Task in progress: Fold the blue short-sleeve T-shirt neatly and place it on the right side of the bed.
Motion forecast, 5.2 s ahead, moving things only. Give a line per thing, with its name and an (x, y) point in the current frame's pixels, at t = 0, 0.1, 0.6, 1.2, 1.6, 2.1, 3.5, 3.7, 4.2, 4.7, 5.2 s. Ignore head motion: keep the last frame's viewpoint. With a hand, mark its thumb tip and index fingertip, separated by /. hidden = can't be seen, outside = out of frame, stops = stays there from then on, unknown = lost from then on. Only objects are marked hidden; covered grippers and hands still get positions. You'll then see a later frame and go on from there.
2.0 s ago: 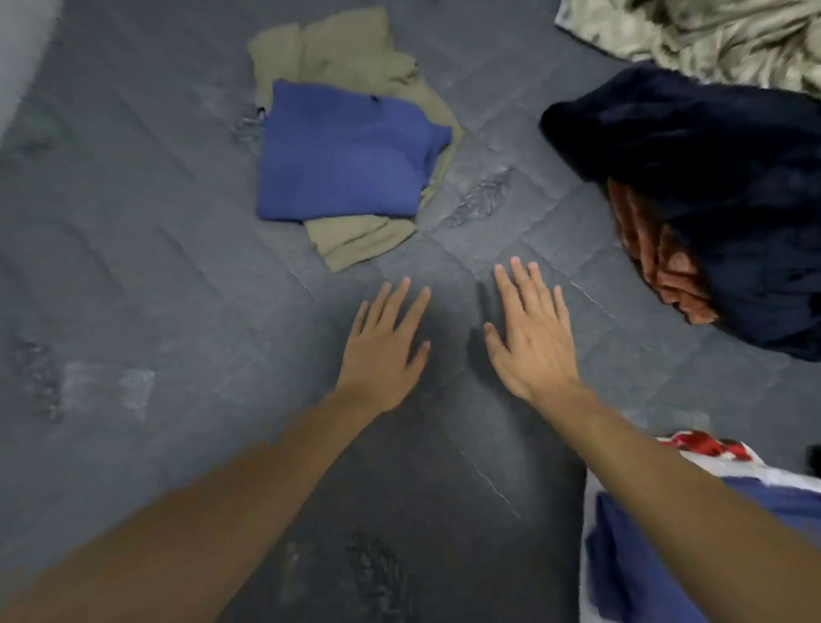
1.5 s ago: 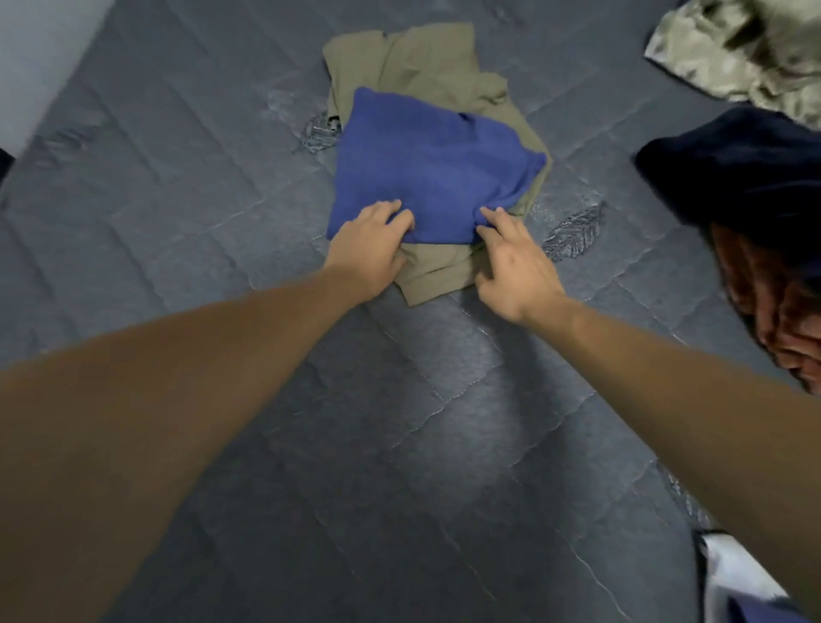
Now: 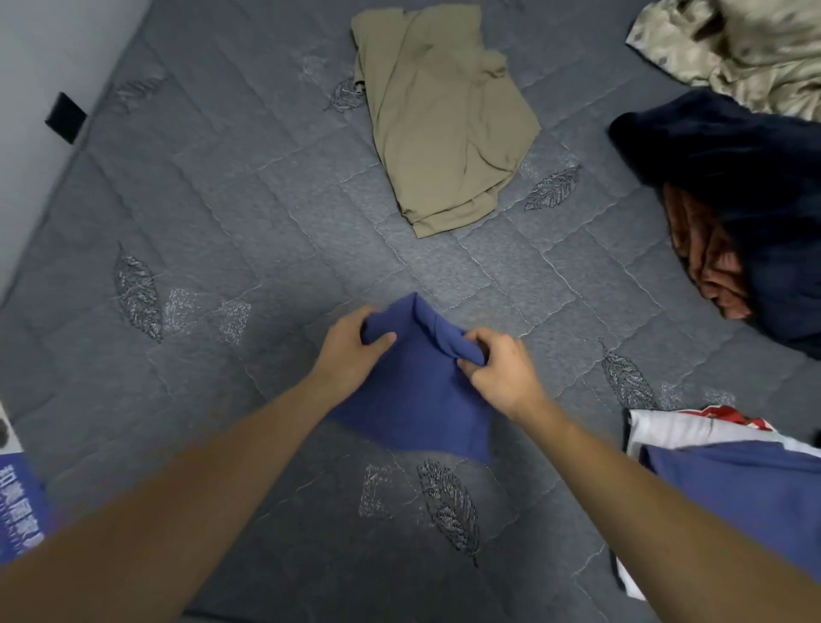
blue short-sleeve T-shirt: (417, 385) (420, 400) (410, 498) (402, 501) (394, 494) (399, 479) (410, 487) (400, 457) (405, 474) (409, 439) (416, 386)
left hand: (391, 335)/(384, 334) (395, 376)/(384, 374) (331, 605)/(322, 605) outside/(307, 621) (344, 480)/(326, 449) (393, 385)/(384, 352) (402, 412)/(402, 363) (367, 544)/(367, 482) (328, 620)/(354, 559) (333, 534)/(330, 526) (367, 352)/(348, 351)
right hand: (468, 366)/(465, 358) (467, 401)/(460, 393) (505, 599)/(492, 592) outside/(464, 615) (418, 475)/(420, 420) (435, 393)/(450, 350) (448, 408)/(442, 357) (420, 510)/(409, 461) outside/(428, 594) (479, 500)/(488, 515) (485, 361)/(513, 359)

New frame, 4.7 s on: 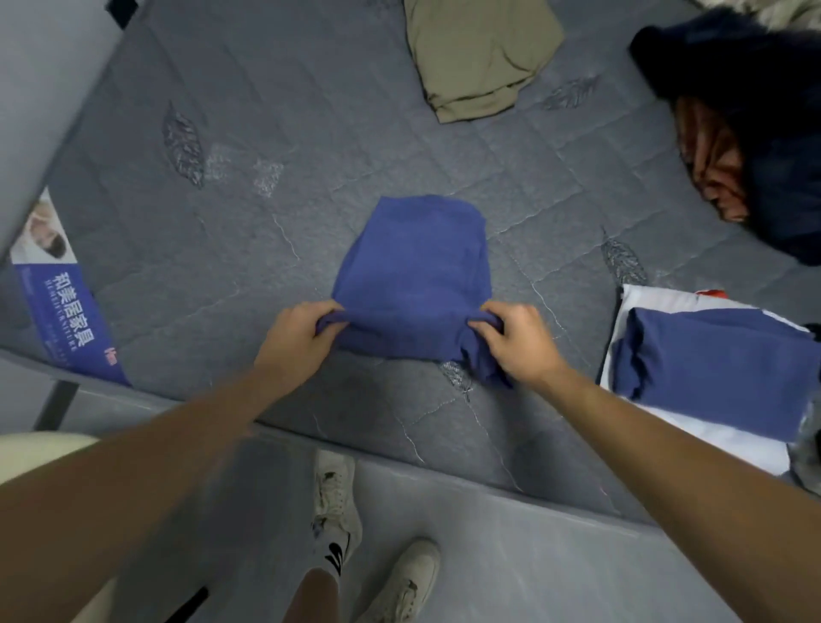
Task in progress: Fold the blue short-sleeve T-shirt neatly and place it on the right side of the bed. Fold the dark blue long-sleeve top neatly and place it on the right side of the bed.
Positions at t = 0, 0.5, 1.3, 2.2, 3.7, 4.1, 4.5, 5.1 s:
blue short-sleeve T-shirt: (417, 283) (425, 258) (497, 257) (736, 356) (707, 350) stops
dark navy velvet long-sleeve top: (763, 122) (763, 122) (763, 122) (763, 122) (797, 121) outside outside hidden
left hand: (346, 322)/(342, 330) (386, 202)/(368, 210) (471, 202)/(463, 191) (730, 365)/(737, 321) outside outside outside unknown
right hand: (476, 322)/(483, 334) (492, 221)/(518, 229) (545, 232)/(555, 224) (770, 340)/(779, 298) outside outside outside unknown

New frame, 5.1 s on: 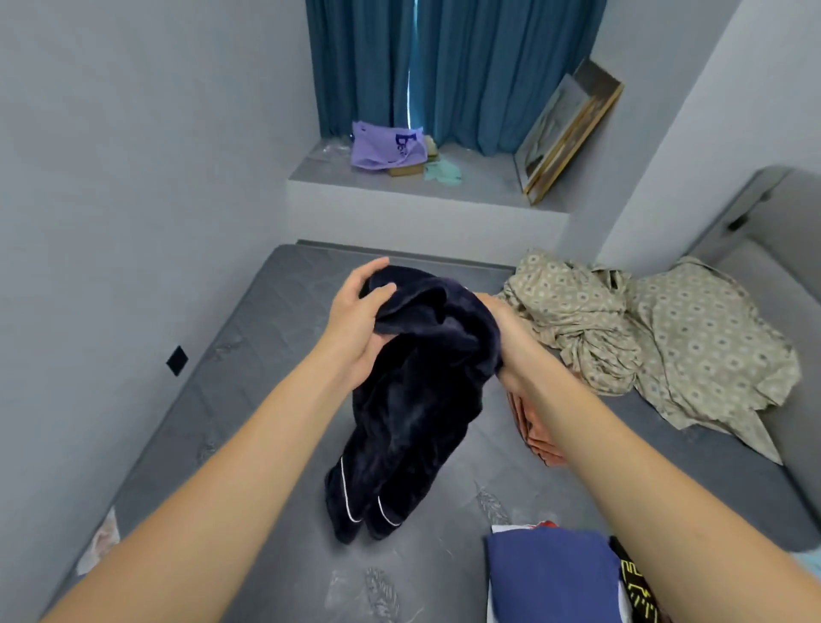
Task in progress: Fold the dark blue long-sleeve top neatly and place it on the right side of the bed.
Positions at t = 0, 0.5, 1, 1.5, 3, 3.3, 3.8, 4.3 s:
dark navy velvet long-sleeve top: (417, 392) (371, 459) (312, 561) (223, 590) (272, 482) (317, 468) (333, 482) (362, 493)
left hand: (394, 288)/(396, 264) (364, 357)/(346, 314) (263, 387)/(257, 376) (127, 416)/(158, 424) (235, 377)/(227, 381) (292, 372)/(286, 372) (381, 433)/(386, 411) (420, 410)/(418, 407)
right hand: (462, 292)/(447, 304) (397, 377)/(389, 342) (359, 276)/(356, 285) (397, 247)/(407, 262) (383, 366)/(396, 379) (390, 378)/(398, 384) (412, 433)/(415, 425) (427, 444)/(431, 439)

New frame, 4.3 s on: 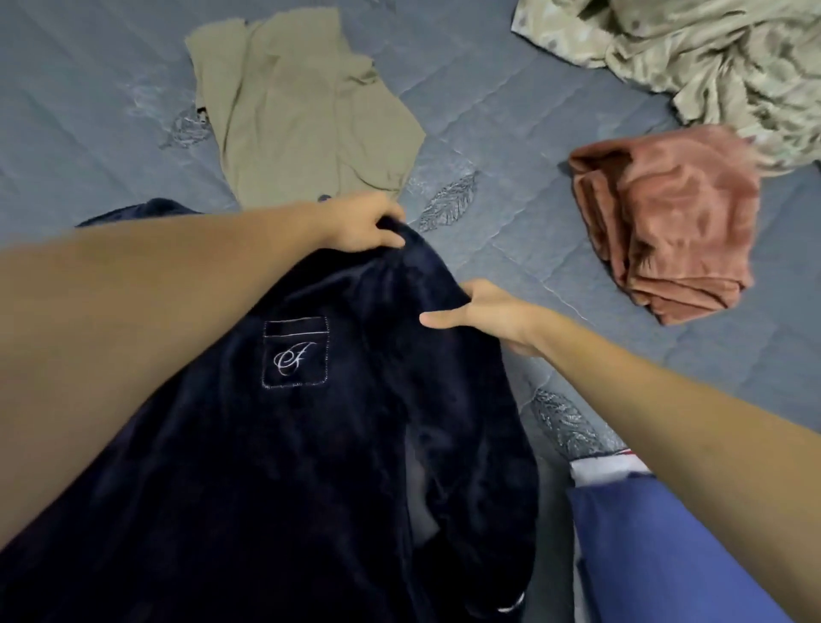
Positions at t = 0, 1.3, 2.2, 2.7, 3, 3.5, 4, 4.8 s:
dark navy velvet long-sleeve top: (282, 450) (368, 454) (268, 402) (144, 479) (54, 482) outside outside outside
left hand: (397, 246)/(390, 241) (452, 265)/(453, 239) (458, 327)/(456, 284) (2, 389)/outside outside outside outside outside
right hand: (421, 324)/(428, 309) (652, 375)/(640, 373) (544, 352)/(545, 308) (46, 377)/(28, 323) outside outside outside outside

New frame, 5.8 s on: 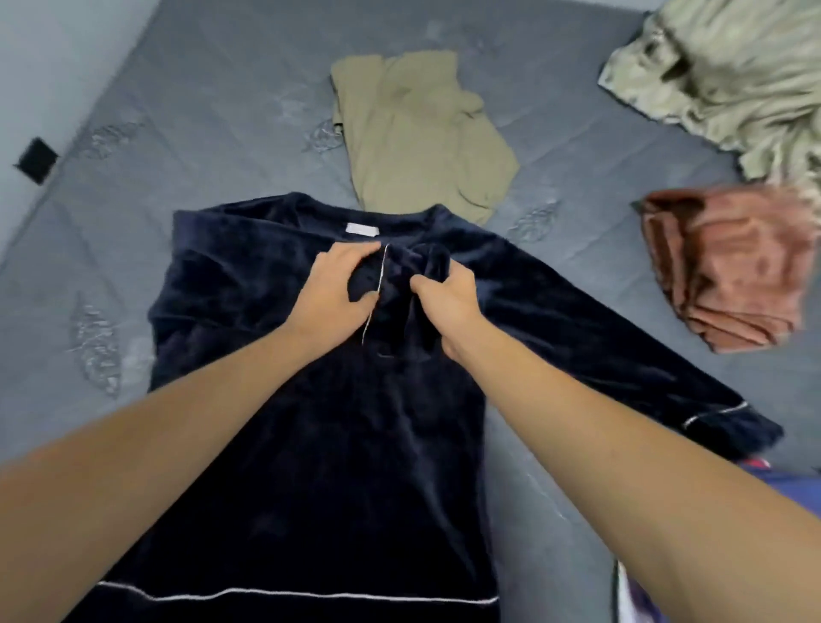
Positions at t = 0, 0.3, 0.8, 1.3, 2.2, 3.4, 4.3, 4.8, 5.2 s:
dark navy velvet long-sleeve top: (359, 411) (416, 401) (468, 401) (437, 371) (444, 372) (418, 397) (422, 456) (426, 449) (420, 460)
left hand: (375, 296)/(378, 249) (540, 305)/(527, 269) (650, 329)/(633, 329) (503, 297)/(497, 292) (520, 242)/(521, 229) (375, 538)/(341, 499) outside/(299, 561) (337, 622)/(303, 597) outside
right hand: (416, 289)/(410, 271) (617, 331)/(612, 318) (741, 416)/(751, 401) (728, 389)/(733, 383) (777, 410)/(797, 377) (447, 478)/(425, 446) outside/(463, 587) outside/(482, 562) (470, 622)/(503, 575)

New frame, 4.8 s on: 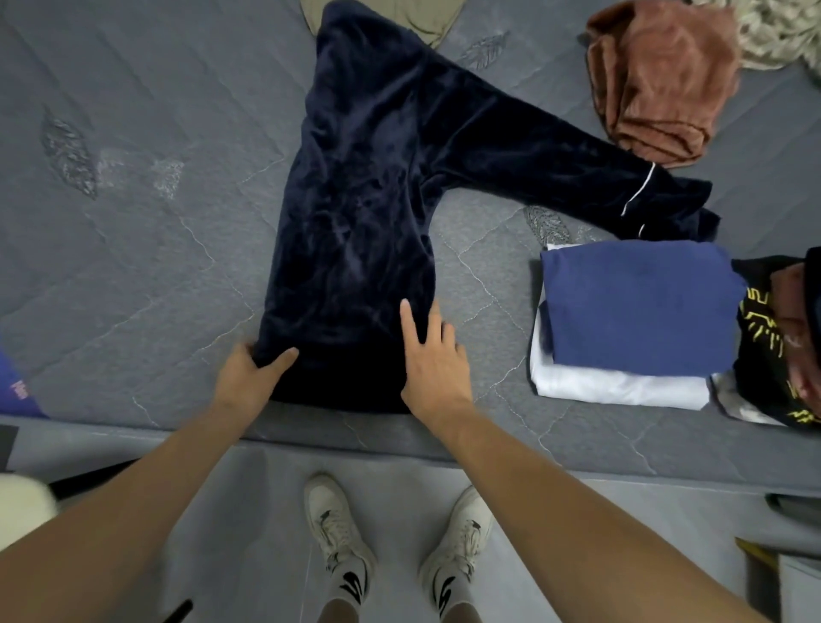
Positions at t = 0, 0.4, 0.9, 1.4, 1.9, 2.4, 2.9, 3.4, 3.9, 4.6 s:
dark navy velvet long-sleeve top: (366, 218) (362, 231) (373, 195) (453, 125) (497, 124) (531, 112) (520, 105) (415, 127) (366, 177) (367, 177)
left hand: (295, 350)/(269, 346) (272, 372)/(255, 369) (425, 247)/(413, 200) (605, 217)/(621, 169) (648, 210)/(666, 181) (705, 203)/(709, 181) (740, 194)/(688, 166) (540, 120)/(541, 112) (336, 50)/(329, 51) (359, 72)/(346, 74)
right hand: (415, 378)/(411, 300) (404, 354)/(433, 326) (474, 218)/(489, 173) (649, 199)/(675, 178) (678, 193)/(681, 186) (719, 176)/(709, 189) (688, 156)/(676, 161) (558, 133)/(557, 98) (410, 70)/(420, 28) (393, 112)/(410, 60)

